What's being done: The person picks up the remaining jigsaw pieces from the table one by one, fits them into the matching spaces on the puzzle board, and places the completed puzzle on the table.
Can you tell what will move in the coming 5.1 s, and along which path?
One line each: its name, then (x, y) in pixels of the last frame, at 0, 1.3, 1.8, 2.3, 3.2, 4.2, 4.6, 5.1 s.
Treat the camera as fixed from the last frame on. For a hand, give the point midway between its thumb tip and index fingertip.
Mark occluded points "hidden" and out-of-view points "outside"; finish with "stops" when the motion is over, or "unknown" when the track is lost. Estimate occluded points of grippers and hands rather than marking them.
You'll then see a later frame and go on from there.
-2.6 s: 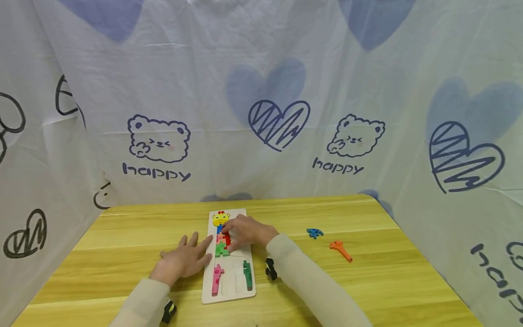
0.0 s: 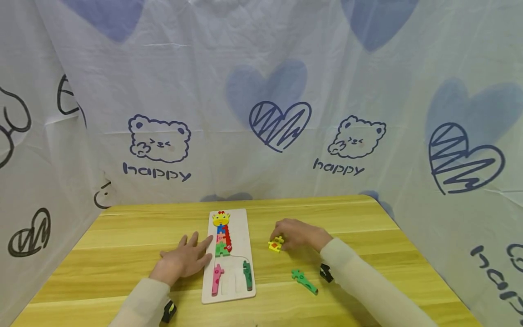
yellow jigsaw piece: (276, 244) (273, 246) (268, 243) (258, 240) (244, 245) (234, 252) (229, 254) (224, 256)
right hand: (274, 241) (268, 244) (264, 241) (255, 237) (242, 242) (233, 249) (227, 250) (222, 253)

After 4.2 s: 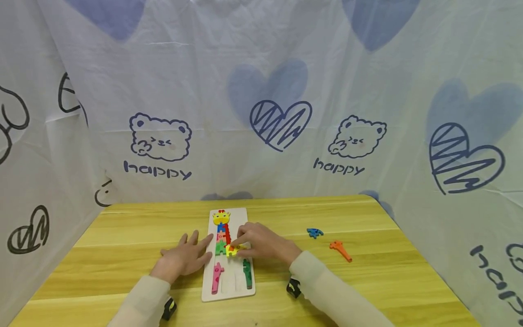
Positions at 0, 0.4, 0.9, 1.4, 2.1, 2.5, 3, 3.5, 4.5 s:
yellow jigsaw piece: (234, 251) (229, 252) (224, 255) stops
right hand: (233, 247) (228, 249) (222, 252) (220, 254) (221, 256) (221, 256) (221, 256) (232, 245) (279, 230)

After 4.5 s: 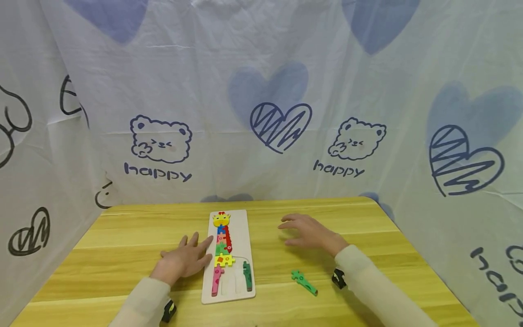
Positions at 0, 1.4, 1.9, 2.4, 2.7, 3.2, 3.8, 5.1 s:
blue jigsaw piece: hidden (314, 235) (313, 236) (311, 234) (306, 233) (295, 235) (277, 239) (253, 245)
right hand: (279, 232) (309, 232) (306, 233) (304, 231) (299, 231) (288, 233) (271, 237) (248, 243)

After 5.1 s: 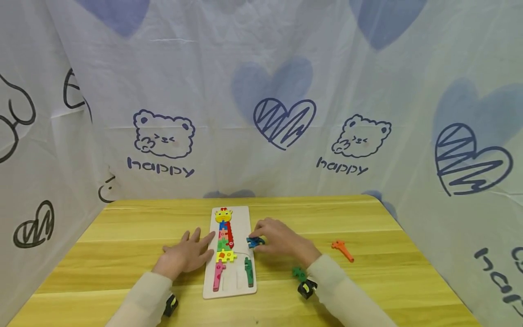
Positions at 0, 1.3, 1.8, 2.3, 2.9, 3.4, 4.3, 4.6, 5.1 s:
blue jigsaw piece: (255, 242) (242, 249) (241, 252) (241, 255) stops
right hand: (250, 240) (238, 246) (236, 249) stops

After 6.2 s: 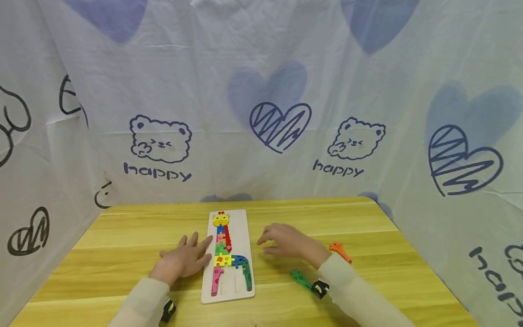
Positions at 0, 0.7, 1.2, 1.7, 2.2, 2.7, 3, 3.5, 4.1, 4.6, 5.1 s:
light green leg-shaped jigsaw piece: (303, 281) (303, 281) (303, 281) (304, 283) (303, 282) (299, 280) (296, 275) (276, 270) (257, 272) (245, 275) (234, 276)
right hand: (259, 245) (284, 259) (294, 274) (296, 280) (293, 280) (289, 278) (286, 272) (269, 265) (250, 269) (239, 271) (228, 272)

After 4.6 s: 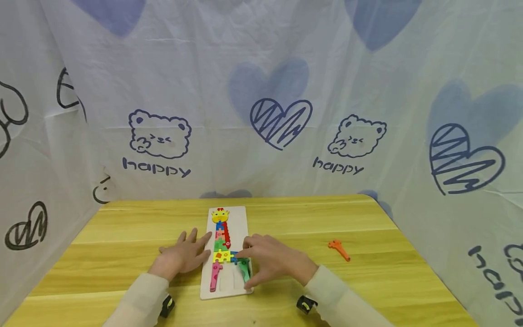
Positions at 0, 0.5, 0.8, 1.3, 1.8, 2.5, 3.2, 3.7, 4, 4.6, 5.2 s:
light green leg-shaped jigsaw piece: (244, 272) (233, 273) (228, 274) (224, 275) stops
right hand: (238, 267) (227, 268) (223, 269) (220, 272) (219, 272) (218, 273) (237, 258) (267, 251) (282, 247) (304, 245) (326, 246)

